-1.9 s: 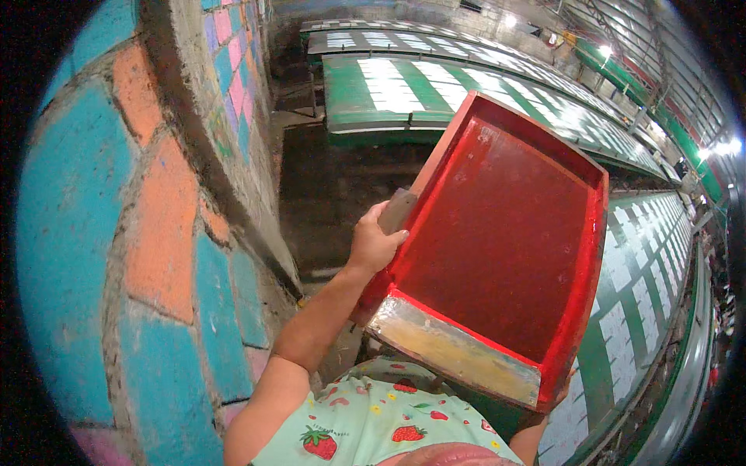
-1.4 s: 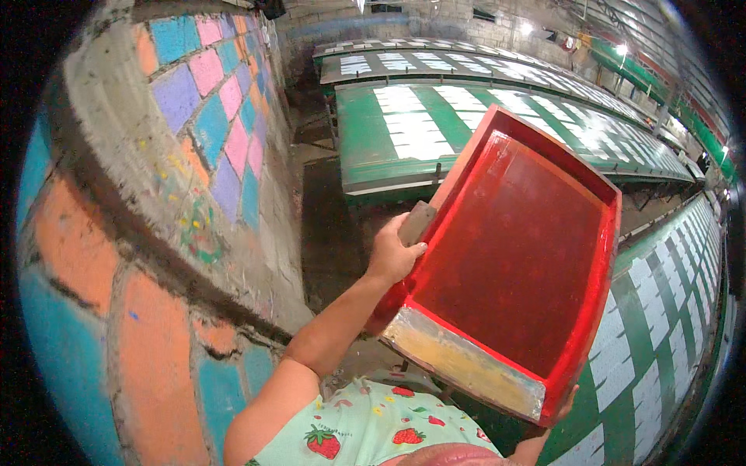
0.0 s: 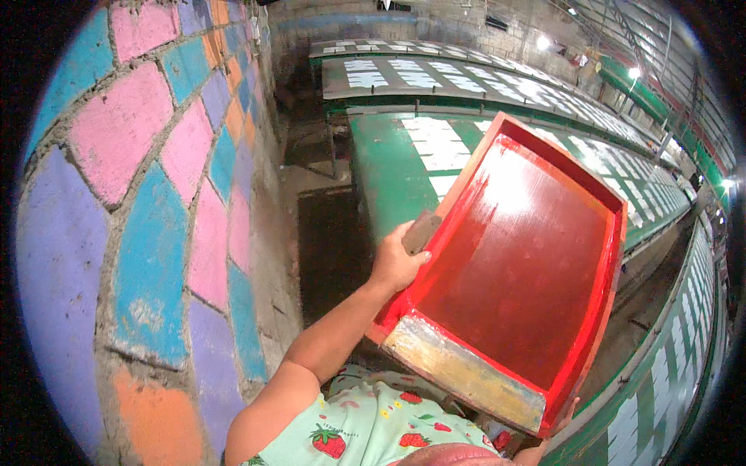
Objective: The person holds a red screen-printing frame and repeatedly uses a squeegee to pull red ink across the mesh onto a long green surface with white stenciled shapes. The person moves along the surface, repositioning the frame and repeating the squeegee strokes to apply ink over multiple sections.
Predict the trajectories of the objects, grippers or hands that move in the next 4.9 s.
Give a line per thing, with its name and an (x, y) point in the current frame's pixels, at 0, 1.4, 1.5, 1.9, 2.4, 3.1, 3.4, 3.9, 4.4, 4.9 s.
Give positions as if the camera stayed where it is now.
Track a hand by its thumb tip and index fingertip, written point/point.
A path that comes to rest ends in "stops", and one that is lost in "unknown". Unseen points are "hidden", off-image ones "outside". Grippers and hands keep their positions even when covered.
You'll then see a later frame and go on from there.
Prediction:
red screen-printing frame: (515, 263) (392, 112) (383, 105) (360, 92) (345, 74) (342, 64) (336, 61) (332, 53) (320, 53) (315, 51)
yellow-gray wooden squeegee: (465, 374) (366, 169) (362, 157) (343, 131) (325, 100) (323, 80) (318, 73) (319, 66) (315, 64) (308, 61)
left hand: (426, 254)/(413, 222) (342, 114)/(336, 104) (337, 109)/(332, 99) (321, 98)/(316, 92) (313, 81)/(310, 77) (316, 70)/(315, 67) (312, 67)/(311, 65) (312, 59)/(310, 57) (304, 58)/(302, 56) (303, 56)/(302, 55)
right hand: (579, 400)/(575, 379) (473, 189)/(462, 177) (462, 174)/(454, 162) (424, 136)/(425, 131) (383, 99)/(390, 98) (362, 76)/(370, 79) (347, 68)/(355, 70) (347, 61)/(354, 63) (343, 56)/(347, 56) (330, 55)/(334, 54)

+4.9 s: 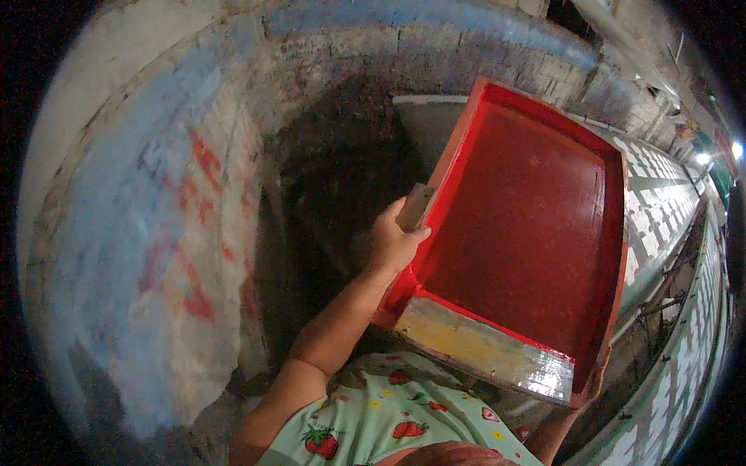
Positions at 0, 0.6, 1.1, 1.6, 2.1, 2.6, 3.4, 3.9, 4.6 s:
red screen-printing frame: (515, 235) (455, 117) (459, 99) (484, 106) (491, 103) (525, 111) (575, 116) (596, 123) (614, 133)
yellow-gray wooden squeegee: (485, 351) (424, 181) (404, 127) (424, 119) (431, 102) (469, 105) (529, 105) (554, 110) (582, 118)
left hand: (428, 230)/(412, 200) (384, 115)/(378, 102) (418, 92)/(421, 84) (454, 87)/(461, 82) (483, 95)/(494, 93) (521, 101)/(533, 102) (572, 113)/(581, 116) (591, 120)/(599, 123) (611, 130)/(618, 134)
right hand: (601, 372)/(607, 344) (534, 212)/(542, 202) (470, 165)/(492, 162) (458, 178)/(480, 183) unknown

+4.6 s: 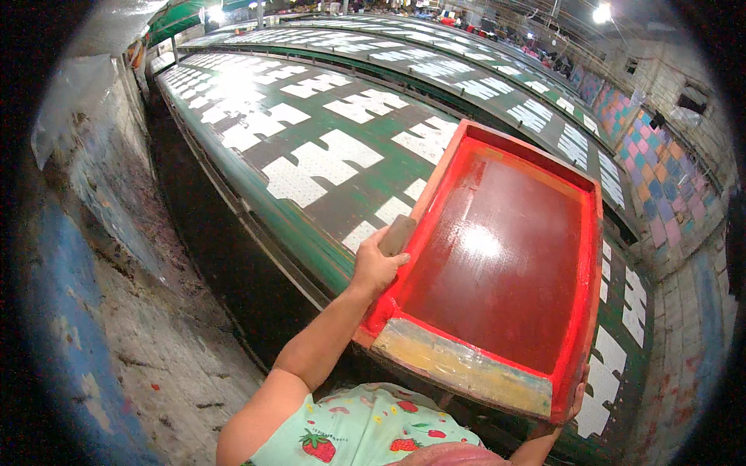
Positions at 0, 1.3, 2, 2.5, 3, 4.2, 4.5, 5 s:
red screen-printing frame: (495, 268) (354, 168) (307, 131) (285, 122) (258, 118) (199, 89) (195, 88) (187, 78)
yellow-gray wooden squeegee: (463, 369) (315, 248) (260, 187) (242, 174) (224, 164) (187, 111) (185, 108) (175, 100)
left hand: (409, 256)/(396, 229) (295, 160)/(295, 144) (265, 134)/(268, 123) (248, 125)/(252, 114) (225, 123)/(228, 115) (177, 97)/(176, 95) (175, 99)/(174, 98) (168, 89)/(167, 88)
right hand: (584, 389)/(586, 364) (449, 303)/(461, 279) (342, 221)/(366, 212) (314, 201)/(336, 190) (290, 167)/(310, 160) (233, 90)/(240, 89) (226, 83)/(232, 83) (209, 80)/(212, 82)

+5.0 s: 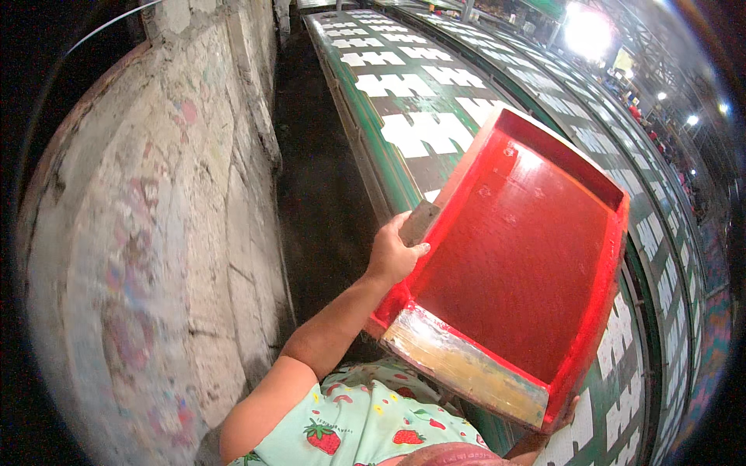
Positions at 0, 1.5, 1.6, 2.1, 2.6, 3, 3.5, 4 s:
red screen-printing frame: (513, 263) (393, 68) (391, 62) (392, 53) (373, 47) (359, 33) (354, 26) (346, 26)
yellow-gray wooden squeegee: (466, 368) (358, 104) (357, 97) (356, 78) (339, 66) (331, 53) (331, 43) (326, 40)
left hand: (428, 245)/(413, 214) (349, 66)/(348, 59) (349, 61)/(347, 54) (357, 47)/(358, 42) (347, 42)/(349, 37) (334, 30)/(335, 27) (333, 22)/(333, 18) (327, 23)/(328, 21)
right hand: (578, 399)/(571, 376) (446, 124)/(442, 118) (441, 116)/(438, 111) (420, 99)/(420, 98) (386, 79)/(388, 81) (380, 57)/(383, 59) (372, 51)/(374, 52) (360, 44)/(361, 46)

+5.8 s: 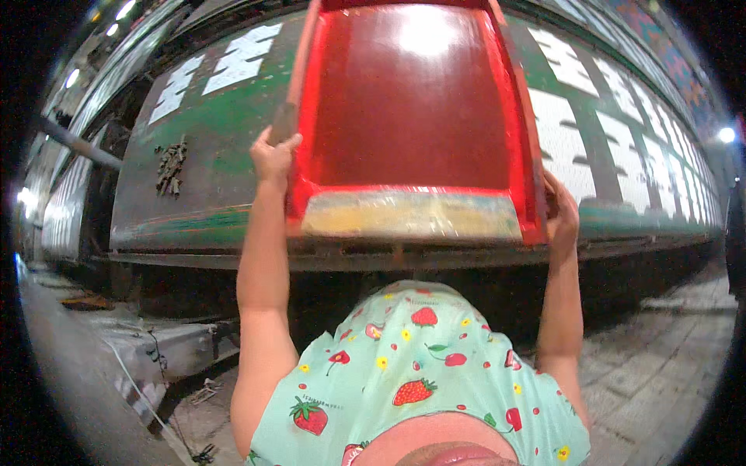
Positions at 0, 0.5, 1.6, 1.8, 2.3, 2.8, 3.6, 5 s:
red screen-printing frame: (411, 107) (393, 128) (421, 134) (419, 132) (407, 136) stops
yellow-gray wooden squeegee: (411, 217) (397, 223) (416, 229) (416, 228) (416, 226) (417, 216) (411, 215) (410, 63)
left hand: (300, 138)/(287, 126) (299, 157)/(286, 143) (311, 167)/(299, 154) (313, 169)/(298, 159) (311, 126)/(307, 136) (327, 129)/(319, 127) (320, 136)/(318, 126) (303, 148)/(305, 139)
right hand: (560, 188)/(541, 172) (516, 183)/(502, 170) (508, 197)/(514, 178) (491, 210)/(492, 187) (436, 252)/(428, 230) (431, 223)/(414, 207) (416, 219)/(402, 202) (412, 60)/(405, 61)

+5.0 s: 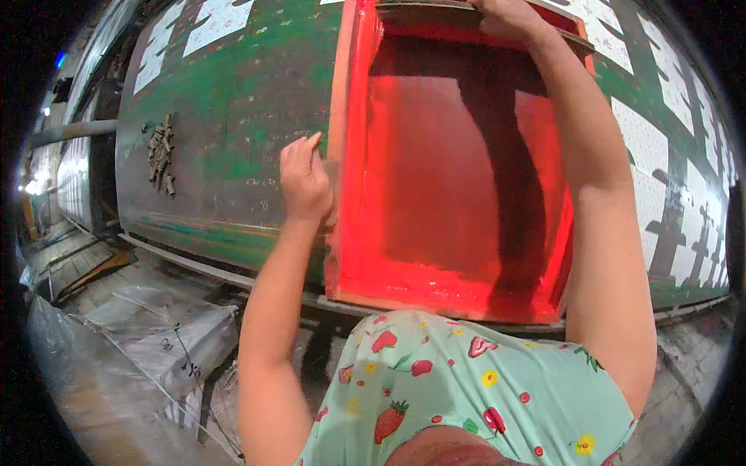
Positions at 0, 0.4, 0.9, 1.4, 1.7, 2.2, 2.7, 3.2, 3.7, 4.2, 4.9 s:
red screen-printing frame: (462, 157) (462, 157) (462, 157) (462, 157) (465, 142) (478, 152) (485, 156) (586, 166) (644, 201) (652, 205) (642, 214)
yellow-gray wooden squeegee: (487, 20) (487, 109) (461, 273) (454, 299) (463, 300) (453, 289) (456, 297) (554, 303) (614, 306) (620, 307) (607, 296)
left hand: (315, 154)/(318, 137) (323, 135)/(324, 129) (336, 131)/(328, 143) (311, 125)/(310, 113) (303, 125)/(294, 122) (289, 125)/(295, 141) (289, 127)/(299, 142) (362, 98)/(369, 116) (489, 138)/(487, 154) (514, 141)/(499, 156) (520, 155)/(512, 156)
right hand: (493, 20)/(479, 14) (490, 110)/(475, 95) (461, 275)/(450, 262) (433, 328)/(444, 302) (537, 297)/(550, 282) (551, 252)/(579, 228) (572, 260)/(586, 236) (630, 257)/(642, 240) (653, 262)/(664, 249) (655, 268)/(665, 255) (615, 314)/(618, 303)

